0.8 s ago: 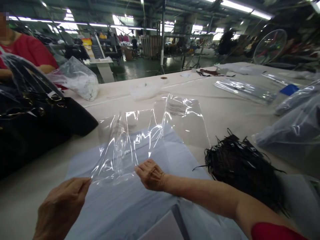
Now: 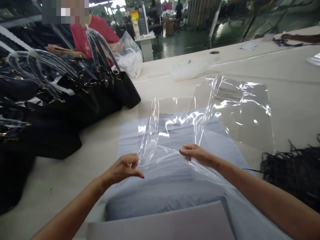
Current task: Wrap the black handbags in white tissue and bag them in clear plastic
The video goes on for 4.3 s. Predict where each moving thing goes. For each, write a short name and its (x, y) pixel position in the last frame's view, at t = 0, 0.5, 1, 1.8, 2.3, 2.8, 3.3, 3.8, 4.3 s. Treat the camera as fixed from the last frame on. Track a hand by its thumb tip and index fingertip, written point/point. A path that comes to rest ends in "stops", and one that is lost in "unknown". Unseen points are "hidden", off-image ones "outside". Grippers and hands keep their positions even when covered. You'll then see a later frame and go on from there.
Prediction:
clear plastic bag: (167, 132) (163, 135) (167, 138) (154, 140) (157, 144) (158, 153) (138, 172) hidden hidden
white paper sheet: (160, 225) (160, 225) (160, 225) (160, 225) (160, 225) (160, 225) (160, 225) (160, 225) outside
black handbag wrapped in tissue: (162, 205) (162, 205) (162, 205) (162, 205) (162, 205) (162, 205) (162, 205) (162, 205) outside
left hand: (145, 174)/(130, 169) (141, 164)/(136, 169) (127, 163)/(131, 164) (107, 169)/(107, 170) (116, 180)/(116, 185) (107, 209)/(110, 209) (104, 211)/(105, 211) (73, 227)/(93, 222) (112, 231)/(98, 223)
right hand: (179, 151)/(188, 154) (182, 158)/(188, 158) (182, 162)/(185, 164) (212, 162)/(218, 164) (214, 173)/(212, 179) (227, 192)/(223, 194) (229, 194)/(225, 190) (227, 187)/(234, 202) (218, 215)/(228, 198)

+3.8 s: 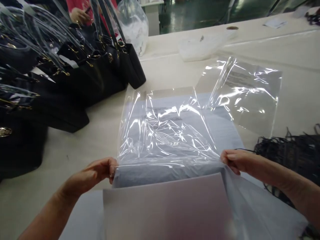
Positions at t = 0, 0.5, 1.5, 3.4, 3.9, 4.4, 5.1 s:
clear plastic bag: (165, 130) (165, 130) (162, 133) (163, 152) (165, 151) (168, 145) (163, 150)
white paper sheet: (167, 210) (170, 218) (174, 219) (171, 203) (177, 207) (181, 214) (171, 216)
black handbag wrapped in tissue: (167, 190) (169, 194) (171, 197) (168, 186) (175, 188) (179, 208) (171, 228)
left hand: (100, 173)/(113, 175) (128, 182)/(116, 177) (129, 174)/(116, 182) unknown
right hand: (226, 156)/(230, 168) (214, 177)/(224, 167) (214, 152)/(226, 162) (228, 185)/(226, 184) (226, 184)/(225, 177) outside outside

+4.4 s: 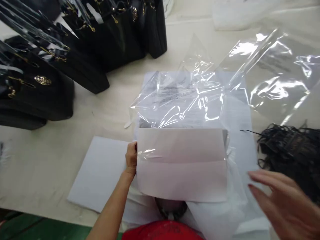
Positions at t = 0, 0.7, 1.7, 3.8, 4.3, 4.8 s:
clear plastic bag: (180, 113) (175, 116) (175, 118) (173, 122) (175, 146) (183, 228)
white paper sheet: (181, 163) (175, 159) (175, 159) (175, 155) (177, 179) outside
black handbag wrapped in tissue: (180, 160) (174, 167) (173, 164) (175, 153) (174, 186) outside
left hand: (138, 147)/(138, 145) (138, 147)/(138, 145) (139, 148)/(139, 144) (140, 132)/(142, 131) unknown
right hand: (246, 184)/(247, 171) (195, 198)/(195, 198) (190, 184)/(191, 190) unknown

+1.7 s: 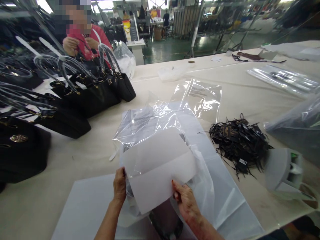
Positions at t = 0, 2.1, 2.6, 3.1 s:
clear plastic bag: (153, 139) (153, 143) (155, 157) (162, 195)
white paper sheet: (159, 170) (161, 170) (163, 183) (168, 216)
black handbag wrapped in tissue: (159, 175) (161, 168) (163, 191) outside
left hand: (128, 173)/(127, 170) (126, 158)/(128, 157) unknown

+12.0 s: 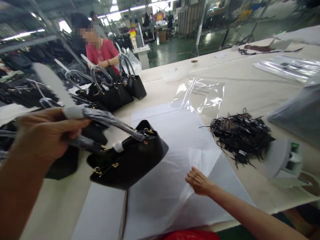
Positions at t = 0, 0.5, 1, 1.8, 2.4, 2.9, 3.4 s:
black handbag with gold emblem: hidden (178, 142) (184, 140) (183, 142) (185, 140) (185, 140) (170, 123)
white tissue sheet: (173, 173) (175, 176) (176, 177) (174, 181) (182, 178) (170, 140) (160, 138)
right hand: (190, 183)/(188, 183) (208, 202)/(203, 204) (208, 203)/(202, 204) (204, 201)/(203, 206) (194, 156)/(194, 158) (181, 119)/(182, 105) (173, 113)/(175, 111)

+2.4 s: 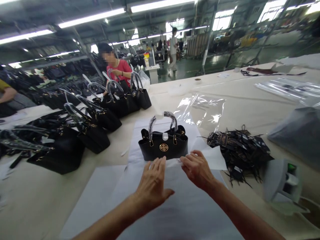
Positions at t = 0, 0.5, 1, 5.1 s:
black handbag with gold emblem: (163, 145) (163, 145) (159, 128) hidden
white tissue sheet: (167, 180) (163, 145) (155, 143) hidden
left hand: (170, 183)/(167, 157) (152, 131)/(155, 133) (167, 147)/(168, 137) unknown
right hand: (181, 161)/(181, 164) (175, 127)/(176, 116) (168, 122)/(171, 120) unknown

